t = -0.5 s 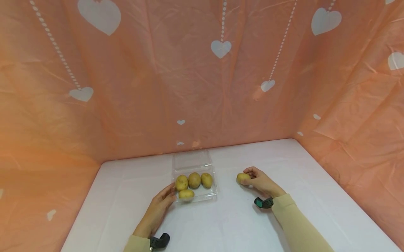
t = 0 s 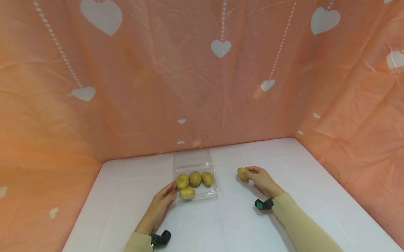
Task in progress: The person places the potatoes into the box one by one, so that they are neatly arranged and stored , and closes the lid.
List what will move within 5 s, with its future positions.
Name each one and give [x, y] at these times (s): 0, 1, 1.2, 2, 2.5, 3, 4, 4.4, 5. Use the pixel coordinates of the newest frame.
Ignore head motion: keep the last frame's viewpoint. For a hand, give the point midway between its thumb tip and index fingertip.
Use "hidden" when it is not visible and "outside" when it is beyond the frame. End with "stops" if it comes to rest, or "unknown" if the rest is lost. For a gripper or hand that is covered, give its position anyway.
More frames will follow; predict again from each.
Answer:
yellow potato: [243, 174] [221, 172] [215, 175] [202, 185] [203, 185] [201, 186] [204, 190] stops
right hand: [241, 172] [218, 171] [210, 176] [197, 187] [196, 187] [195, 187] [202, 176] [213, 164] [209, 164]

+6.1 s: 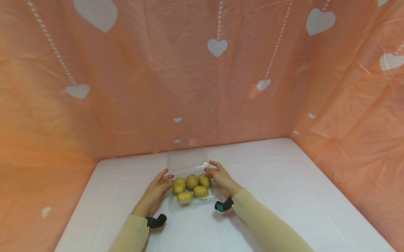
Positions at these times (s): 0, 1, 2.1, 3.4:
left hand: [168, 176] [164, 167] [167, 181] [170, 192]
right hand: [206, 166] [209, 161] [212, 174] [211, 188]

